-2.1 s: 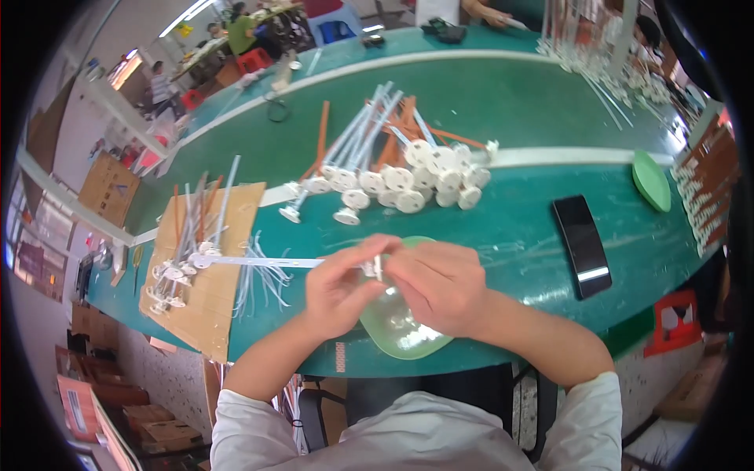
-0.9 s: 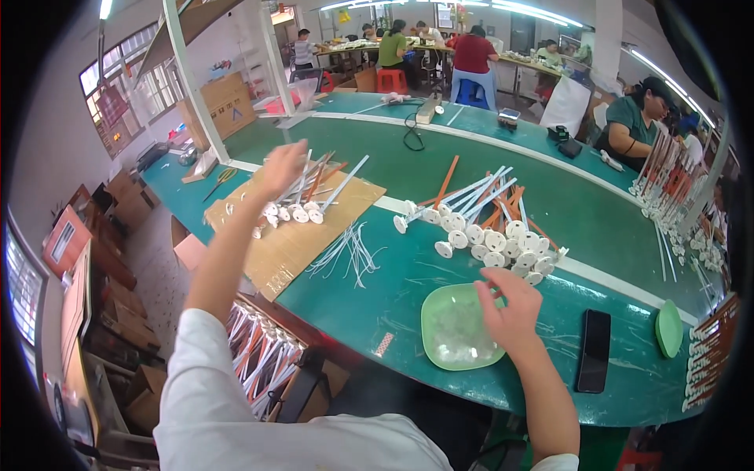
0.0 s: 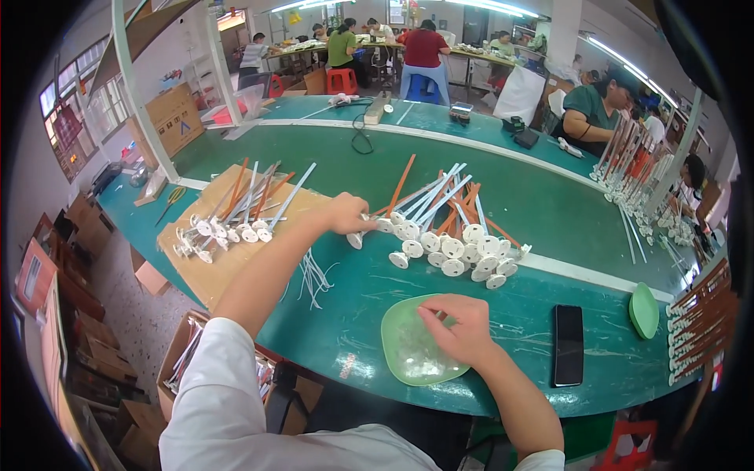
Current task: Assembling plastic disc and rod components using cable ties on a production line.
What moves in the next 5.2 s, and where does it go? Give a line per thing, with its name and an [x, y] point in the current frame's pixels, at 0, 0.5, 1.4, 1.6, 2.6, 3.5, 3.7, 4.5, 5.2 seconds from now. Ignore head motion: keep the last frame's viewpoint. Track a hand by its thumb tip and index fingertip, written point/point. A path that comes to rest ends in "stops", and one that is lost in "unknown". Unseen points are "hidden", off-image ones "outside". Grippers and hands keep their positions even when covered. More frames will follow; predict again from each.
LED strip with white disc base: [395, 207] [367, 157] [451, 255] [437, 242] [390, 237] [393, 241] [401, 236] [401, 243] [407, 243]
left hand: [374, 223]/[363, 213] [323, 175]/[320, 191] [417, 302]/[452, 300] [419, 303]/[450, 297] [420, 279]/[430, 269] [425, 298]/[429, 280] [426, 304]/[429, 287] [422, 302]/[423, 284] [424, 302]/[422, 289]
right hand: [423, 312]/[423, 309] [426, 309]/[431, 304] [438, 309]/[446, 298] [440, 308]/[442, 297] [428, 345]/[422, 328] [437, 310]/[437, 308] [440, 308]/[439, 304] [444, 300]/[446, 292] [446, 295]/[447, 287]

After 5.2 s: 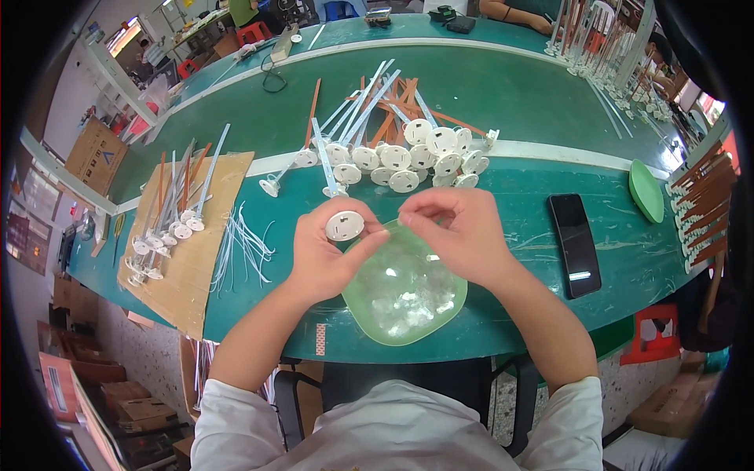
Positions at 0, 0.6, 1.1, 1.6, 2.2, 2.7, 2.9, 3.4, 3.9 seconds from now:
LED strip with white disc base: [329, 174] [322, 171] [324, 182] [321, 181] [293, 192] [286, 217] [281, 207] [147, 172] hidden
left hand: [381, 239]/[371, 224] [383, 242]/[375, 224] [379, 245]/[375, 226] [376, 237]/[367, 220] [368, 247]/[357, 169] [371, 255]/[379, 201] [358, 250]/[370, 199] [185, 187]/[179, 195] [202, 208]/[193, 194]
right hand: [405, 222]/[404, 211] [412, 215]/[411, 208] [396, 244]/[388, 232] [397, 229]/[394, 222] [399, 231]/[401, 228] [387, 250]/[384, 245] [372, 258]/[374, 244] [384, 239]/[389, 229] [392, 235]/[398, 235]

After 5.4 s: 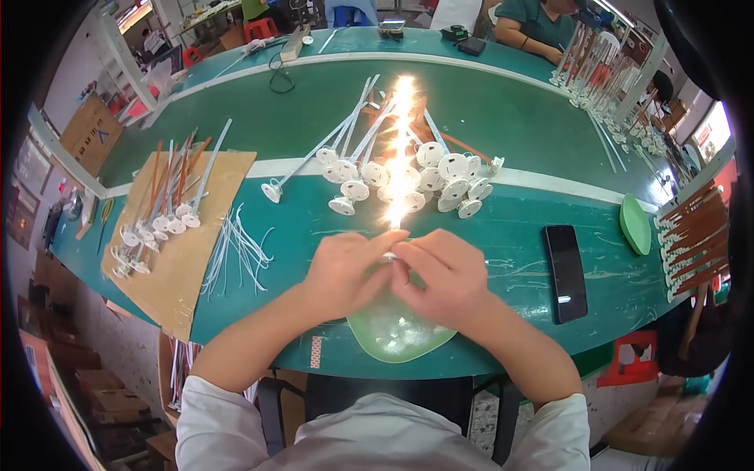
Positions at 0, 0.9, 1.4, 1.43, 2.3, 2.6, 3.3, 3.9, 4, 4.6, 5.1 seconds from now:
LED strip with white disc base: [399, 177] [354, 175] [355, 175] [354, 175] [358, 178] [362, 186] [344, 186] [343, 180] [346, 177] [295, 218] [297, 225]
left hand: [386, 267]/[405, 230] [385, 237]/[389, 214] [390, 246]/[393, 221] [390, 245]/[392, 222] [386, 245]/[388, 222] [395, 258]/[394, 232] [389, 257]/[384, 219] [380, 249]/[373, 214] [380, 253]/[373, 217] [379, 262]/[391, 204] [383, 275]/[396, 219]
right hand: [405, 259]/[401, 248] [396, 291]/[391, 269] [401, 284]/[402, 276] [401, 283]/[402, 275] [408, 276]/[408, 268] [409, 266]/[411, 248] [406, 248]/[403, 239] [405, 250]/[405, 241] [405, 252]/[406, 245] [414, 256]/[417, 253] [411, 264]/[414, 259]

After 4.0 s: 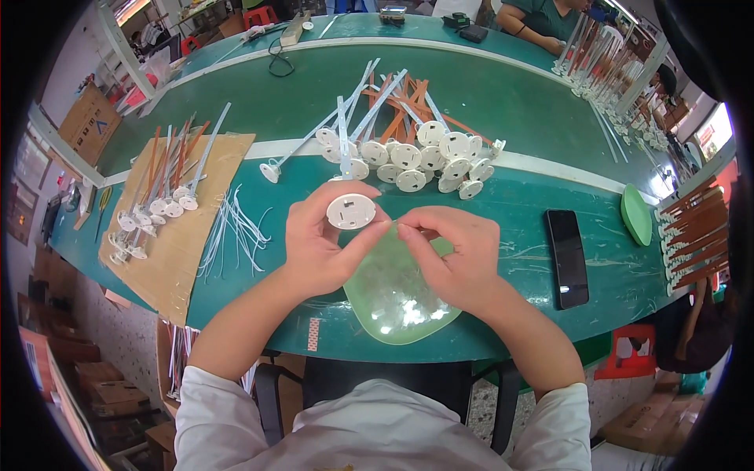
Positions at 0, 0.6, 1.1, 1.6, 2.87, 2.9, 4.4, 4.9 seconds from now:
LED strip with white disc base: [345, 154] [295, 194] [298, 200] [290, 207] hidden hidden hidden hidden
LED strip with white disc base: [315, 133] [315, 133] [315, 133] [315, 133] [315, 133] [312, 132] [372, 141] [357, 157]
left hand: [379, 231]/[373, 192] [378, 238]/[391, 179] [383, 252]/[396, 194] [382, 254]/[395, 201] [268, 178]/[263, 148] [272, 180]/[270, 151] [377, 253]/[400, 221] [386, 251]/[398, 207]
right hand: [405, 230]/[406, 222] [415, 232]/[418, 229] [412, 240]/[414, 234] [404, 251]/[404, 233] [376, 260]/[376, 251] [376, 260]/[376, 252] [395, 252]/[399, 239] [395, 247]/[394, 237]

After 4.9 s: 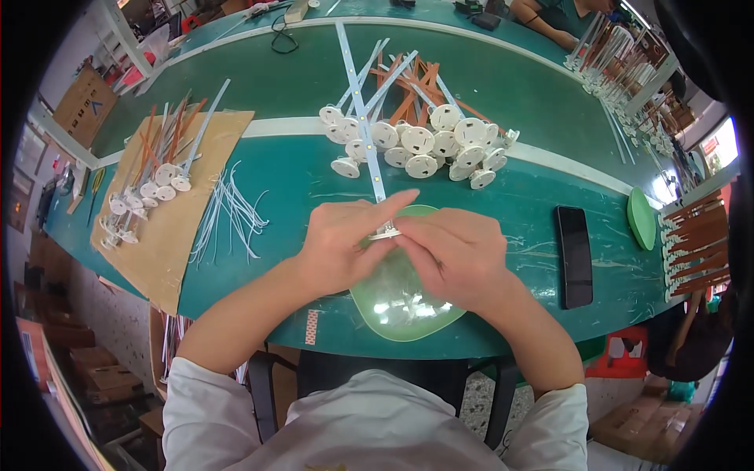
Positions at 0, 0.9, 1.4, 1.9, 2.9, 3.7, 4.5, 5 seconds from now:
LED strip with white disc base: [366, 139] [355, 124] [362, 137] [361, 141] [383, 108] [348, 183] [100, 143] hidden
left hand: [392, 240]/[407, 195] [386, 226]/[398, 204] [391, 222]/[392, 198] [387, 225]/[386, 200] [381, 225]/[391, 173] [384, 229]/[390, 180] [151, 163]/[149, 146] [171, 166]/[177, 125]
right hand: [403, 238]/[403, 227] [415, 267]/[410, 262] [418, 227]/[413, 218] [407, 219]/[405, 211] [420, 222]/[422, 215] [416, 236]/[416, 225] [392, 243]/[391, 226] [388, 244]/[389, 232]

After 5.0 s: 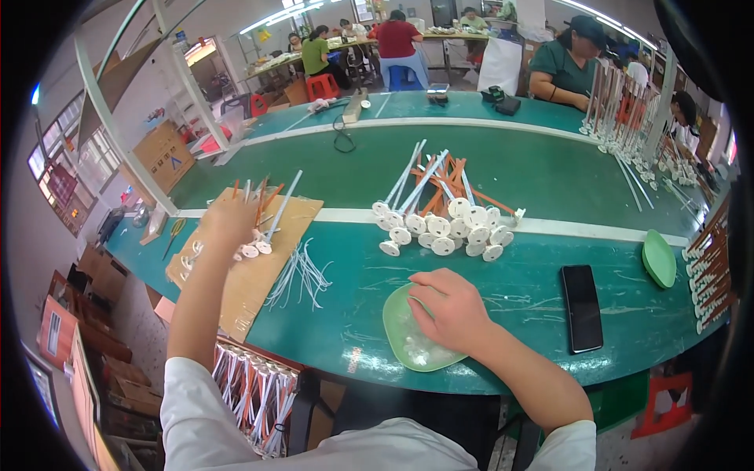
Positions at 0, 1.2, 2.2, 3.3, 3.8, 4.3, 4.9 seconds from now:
LED strip with white disc base: [399, 180] [399, 228] [402, 229] [403, 238] [411, 239] [415, 229] [413, 227]
left hand: [252, 233]/[259, 203] [413, 303]/[429, 279] [417, 285]/[423, 269] [419, 297]/[421, 276] [416, 307]/[425, 293] [410, 291]/[410, 280] [410, 288]/[408, 276]
right hand: [416, 303]/[416, 293] [422, 298]/[425, 284] [426, 342]/[417, 331] [430, 305]/[428, 300] [435, 312]/[437, 312] [423, 294]/[422, 286] [429, 291]/[426, 285]

